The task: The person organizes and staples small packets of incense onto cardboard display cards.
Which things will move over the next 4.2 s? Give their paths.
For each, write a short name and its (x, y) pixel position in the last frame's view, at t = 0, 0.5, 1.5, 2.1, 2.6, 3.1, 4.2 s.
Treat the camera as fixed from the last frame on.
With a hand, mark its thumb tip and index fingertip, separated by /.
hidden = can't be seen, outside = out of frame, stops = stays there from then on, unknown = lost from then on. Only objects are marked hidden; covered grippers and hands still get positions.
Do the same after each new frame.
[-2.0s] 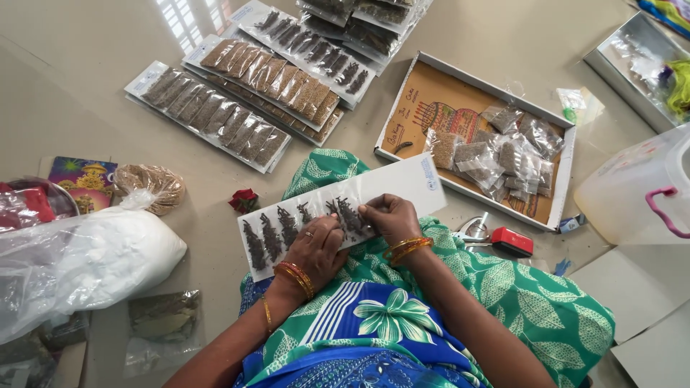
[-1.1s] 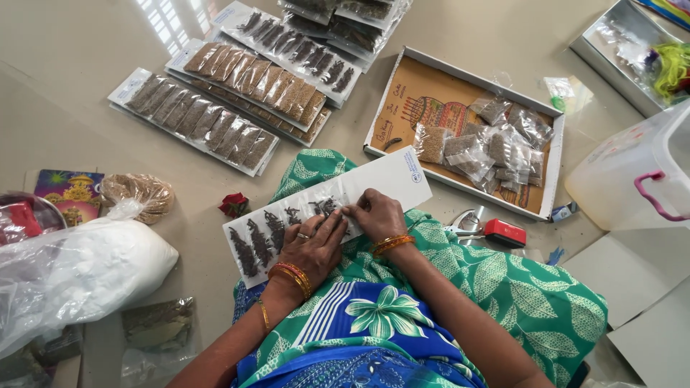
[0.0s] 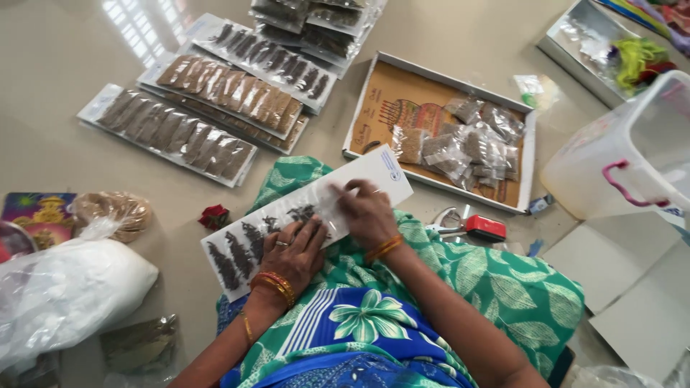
white display card with dark packets: (308, 222) (311, 219) (318, 215) (324, 212) (327, 208) (329, 208) (323, 203)
metal stapler: (446, 231) (438, 221) (422, 245) (369, 250) (350, 226) (349, 236) (401, 261)
left hand: (320, 251)/(322, 227) (325, 250)/(326, 225) (323, 250)/(326, 227) (327, 247)/(330, 224) (328, 247)/(330, 222) (332, 239)/(329, 215) (336, 237)/(335, 212)
right hand: (344, 203)/(334, 184) (453, 238)/(457, 231) (426, 230)/(406, 212) (358, 239)/(354, 238) (343, 214)/(342, 215) (341, 225)/(339, 219) (406, 152)/(410, 143)

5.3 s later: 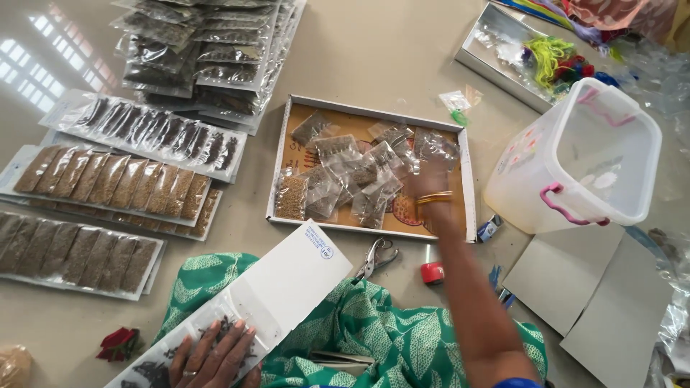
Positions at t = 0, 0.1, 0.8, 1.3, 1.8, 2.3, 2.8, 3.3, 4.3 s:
white display card with dark packets: (237, 322) (236, 322) (231, 337) (231, 344) (235, 346) (246, 341) (290, 317) (263, 368) outside
plastic tub with pink handles: (574, 160) (574, 160) (587, 184) (603, 170) (581, 184) stops
left hand: (256, 366)/(249, 335) (257, 365)/(250, 333) (258, 365)/(251, 331) (259, 370)/(253, 336) (261, 375)/(254, 339) outside/(230, 351) outside outside/(127, 374) outside
right hand: (408, 169)/(424, 157) (459, 167)/(473, 159) (506, 237)/(500, 235) (607, 205)/(592, 211) (523, 194)/(518, 186) (344, 273)/(336, 257) (383, 303)/(373, 273) (375, 323)/(363, 292) (370, 302)/(370, 289)

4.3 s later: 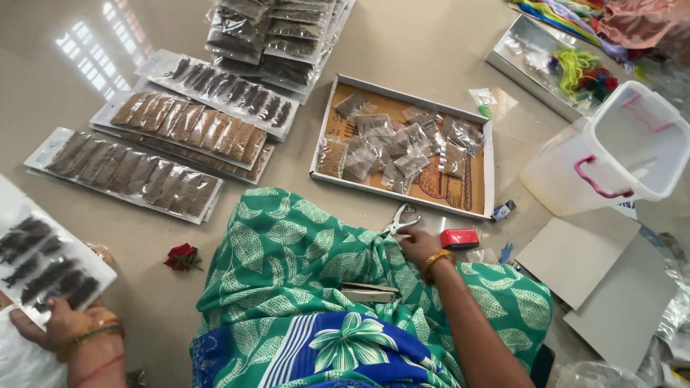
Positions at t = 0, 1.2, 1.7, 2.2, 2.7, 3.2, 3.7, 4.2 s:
white display card with dark packets: (19, 237) (66, 212) stops
red rose: (182, 258) (182, 258) (191, 246) (157, 292) (155, 274) (153, 253) stops
metal hole punch pliers: (400, 222) (400, 222) (400, 222) (400, 222) (400, 222) (400, 222) (400, 222) (422, 203)
small dark curved pod: hidden hidden hidden (326, 215) (318, 211) (315, 192) hidden hidden
left hand: (57, 298)/(9, 317) (183, 236)/(170, 234) (203, 249)/(188, 240) (163, 290)/(153, 290) (182, 261)/(161, 241) (273, 215)/(258, 189) (167, 254)/(159, 243) (223, 257)/(227, 233)
right hand: (398, 239)/(398, 231) (377, 249)/(385, 265) (365, 255)/(367, 267) (361, 251)/(363, 263) (327, 214)/(327, 214) (319, 209)/(323, 205) (344, 183)/(359, 168) (396, 214)/(400, 202)

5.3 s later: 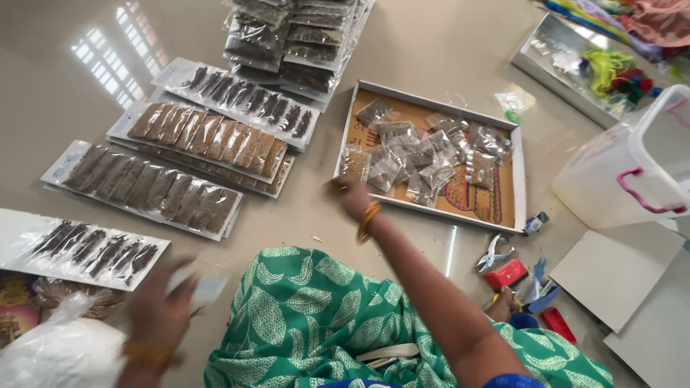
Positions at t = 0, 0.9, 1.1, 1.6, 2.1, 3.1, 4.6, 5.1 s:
bunch of small clear packets with brown filling: (388, 167) (417, 153) (409, 187) (395, 225) (395, 227) (371, 229) stops
left hand: (194, 278)/(188, 259) (265, 262)/(258, 232) (263, 261)/(260, 232) (262, 264)/(257, 235) (258, 260)/(258, 236) (270, 270)/(263, 240) stops
right hand: (327, 193)/(327, 188) (427, 162)/(434, 160) (427, 192)/(432, 191) (433, 218)/(429, 212) (435, 213)/(430, 214) (367, 163)/(364, 155) (417, 188)/(421, 180) (450, 169)/(451, 162)

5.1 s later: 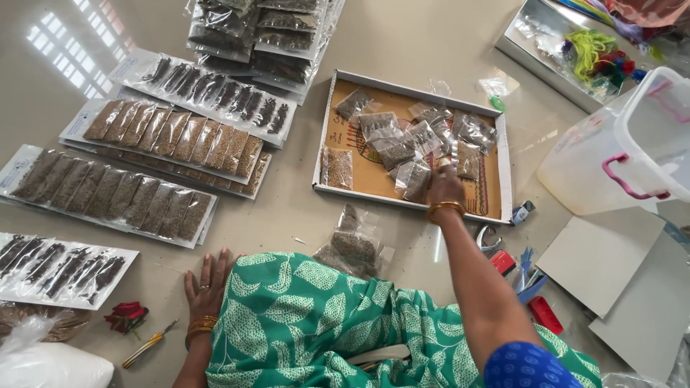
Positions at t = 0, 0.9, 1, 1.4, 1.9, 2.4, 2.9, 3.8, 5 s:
small clear packet with brown filling: (415, 185) (419, 182) (420, 175) (371, 241) (369, 260) (369, 260) (369, 260) (369, 260) hidden
small clear packet with brown filling: hidden hidden hidden (416, 177) (419, 172) (384, 208) (331, 244) (331, 244) hidden
small clear packet with grey-brown filling: hidden (396, 151) (396, 151) (396, 151) (396, 151) (396, 151) (396, 151) (390, 149) (409, 148)
right hand: (437, 178)/(438, 170) (407, 191)/(433, 183) (420, 186)/(431, 181) (387, 236)/(383, 230) (405, 180)/(410, 167) (396, 223)/(394, 221) (380, 179)/(384, 169) (385, 164)/(389, 161) (411, 159)/(427, 150)

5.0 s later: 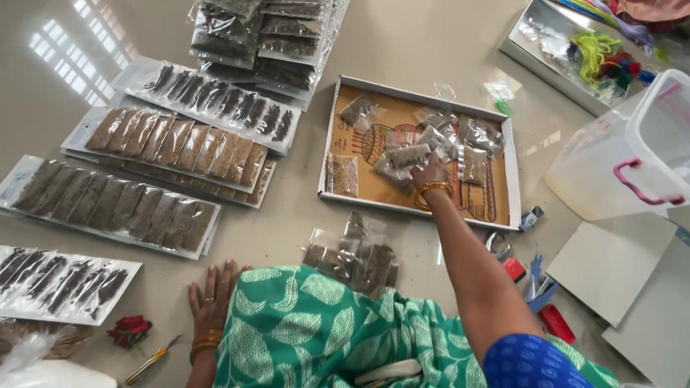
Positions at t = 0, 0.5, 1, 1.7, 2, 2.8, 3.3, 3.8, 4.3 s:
left hand: (253, 300)/(244, 268) (252, 303)/(245, 273) (228, 271)/(238, 251) (364, 320)/(343, 295) (351, 337)/(347, 321) (356, 335)/(348, 329) outside outside outside
right hand: (410, 167)/(426, 158) (438, 170)/(439, 170) (394, 308)/(391, 300) outside outside (370, 351)/(377, 339) (351, 310)/(363, 317) (367, 313)/(368, 308) (493, 337)/(503, 314)

